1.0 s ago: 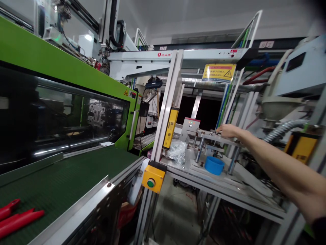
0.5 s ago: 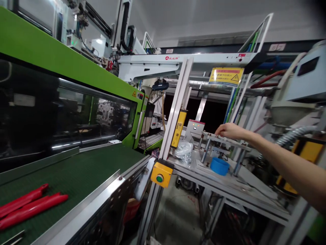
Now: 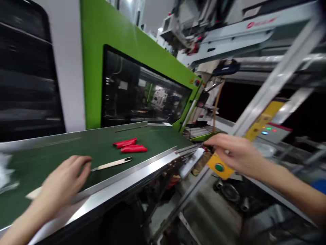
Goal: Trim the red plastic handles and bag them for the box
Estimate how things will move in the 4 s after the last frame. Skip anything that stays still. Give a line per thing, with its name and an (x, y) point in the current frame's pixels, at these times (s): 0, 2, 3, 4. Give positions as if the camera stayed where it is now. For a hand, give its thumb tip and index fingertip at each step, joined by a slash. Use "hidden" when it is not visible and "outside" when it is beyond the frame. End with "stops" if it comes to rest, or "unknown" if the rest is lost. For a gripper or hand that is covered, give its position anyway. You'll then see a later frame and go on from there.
red plastic handle: (133, 148) outside outside outside
cream-handled trimming knife: (112, 164) (144, 217) outside outside
left hand: (90, 165)/(91, 163) outside outside outside
right hand: (212, 148)/(205, 147) outside outside outside

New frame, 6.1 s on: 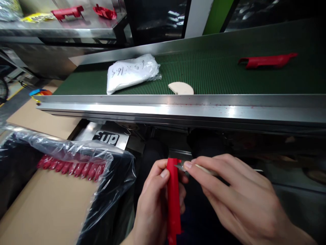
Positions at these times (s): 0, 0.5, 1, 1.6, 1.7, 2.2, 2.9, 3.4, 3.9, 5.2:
red plastic handle: (174, 199) (168, 193) (165, 181) (165, 177) (163, 175) (168, 197) (168, 200) (167, 202) (171, 209) (167, 214)
cream-handled trimming knife: (214, 173) (207, 188) (206, 202) (207, 200) (205, 205) (222, 166) (215, 166) (215, 170) (219, 161) (223, 162)
left hand: (168, 168)/(177, 168) (163, 163)/(171, 164) (161, 154)/(168, 153) (160, 151)/(166, 149) (158, 149)/(163, 149) (185, 176)/(176, 171) (186, 183)/(179, 177) (182, 185)/(182, 178) (183, 198)/(186, 186) (165, 171)/(198, 211)
right hand: (206, 179)/(186, 167) (205, 199)/(181, 187) (204, 208)/(180, 200) (206, 207)/(181, 198) (207, 208)/(184, 201) (211, 176)/(193, 164) (212, 173)/(192, 164) (210, 177)/(190, 169) (211, 170)/(194, 161) (209, 175)/(187, 166)

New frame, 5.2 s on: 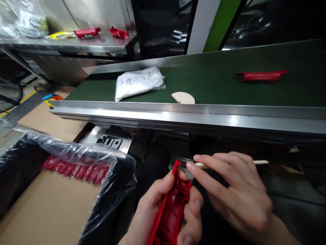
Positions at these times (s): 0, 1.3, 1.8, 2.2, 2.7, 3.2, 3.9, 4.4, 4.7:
red plastic handle: (171, 211) hidden hidden (210, 81) stops
red plastic handle: (262, 76) (262, 76) (254, 97) (246, 119) (231, 158) (197, 167) (192, 161) (191, 165) (193, 167)
cream-handled trimming knife: (222, 165) hidden hidden hidden outside (278, 210) (249, 184) (237, 183) (236, 187)

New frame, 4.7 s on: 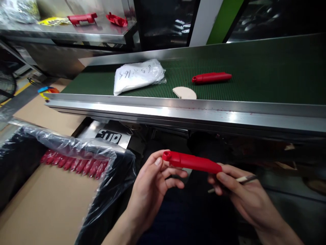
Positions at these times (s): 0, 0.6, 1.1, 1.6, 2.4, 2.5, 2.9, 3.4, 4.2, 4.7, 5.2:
red plastic handle: (193, 163) (192, 163) (187, 162) (187, 182) (189, 192) (184, 192) (179, 195) (179, 196) (180, 197) (179, 200) (177, 194)
cream-handled trimming knife: (234, 182) (220, 184) (240, 178) (246, 180) (224, 163) (218, 156) (216, 168) (217, 168) (217, 167) (218, 170) (215, 177)
left hand: (162, 158)/(171, 152) (166, 162)/(174, 161) (159, 156)/(163, 154) (173, 162)/(180, 159) (197, 173)/(195, 167) (189, 168)/(189, 166) (177, 167)/(187, 167) (177, 167)/(189, 169) (179, 166)/(189, 169) (179, 169)/(189, 170) (175, 164)/(184, 165)
right hand: (216, 175)/(209, 172) (210, 167)/(205, 174) (215, 172)/(208, 170) (223, 176)/(213, 185) (208, 163)/(203, 154) (210, 163)/(207, 146) (208, 173)/(194, 160) (211, 175)/(195, 162) (213, 174)/(197, 162) (213, 176)/(196, 163) (211, 187)/(192, 172)

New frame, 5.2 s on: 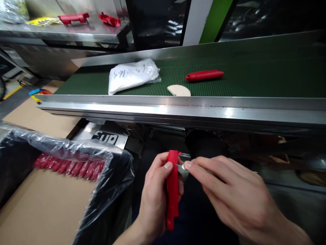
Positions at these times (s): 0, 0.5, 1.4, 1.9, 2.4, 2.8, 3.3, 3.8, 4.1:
red plastic handle: (172, 189) (168, 177) (171, 179) (177, 190) (176, 193) (178, 193) (194, 200) (179, 209) (178, 209)
cream-handled trimming knife: (209, 170) (205, 185) (229, 170) (223, 161) (224, 167) (226, 171) (233, 154) (224, 166) (224, 167)
left hand: (170, 159)/(180, 161) (167, 151)/(176, 153) (184, 153)/(180, 152) (195, 169)/(186, 165) (189, 173)/(190, 171) (187, 175)/(194, 173) (206, 208)/(206, 195) (175, 176)/(202, 192) (176, 176)/(207, 199)
right hand: (205, 180)/(187, 166) (207, 193)/(184, 182) (221, 176)/(205, 164) (214, 170)/(197, 157) (221, 176)/(203, 165) (220, 177)/(200, 166) (226, 166)/(212, 150) (220, 179)/(202, 170) (220, 180)/(201, 172)

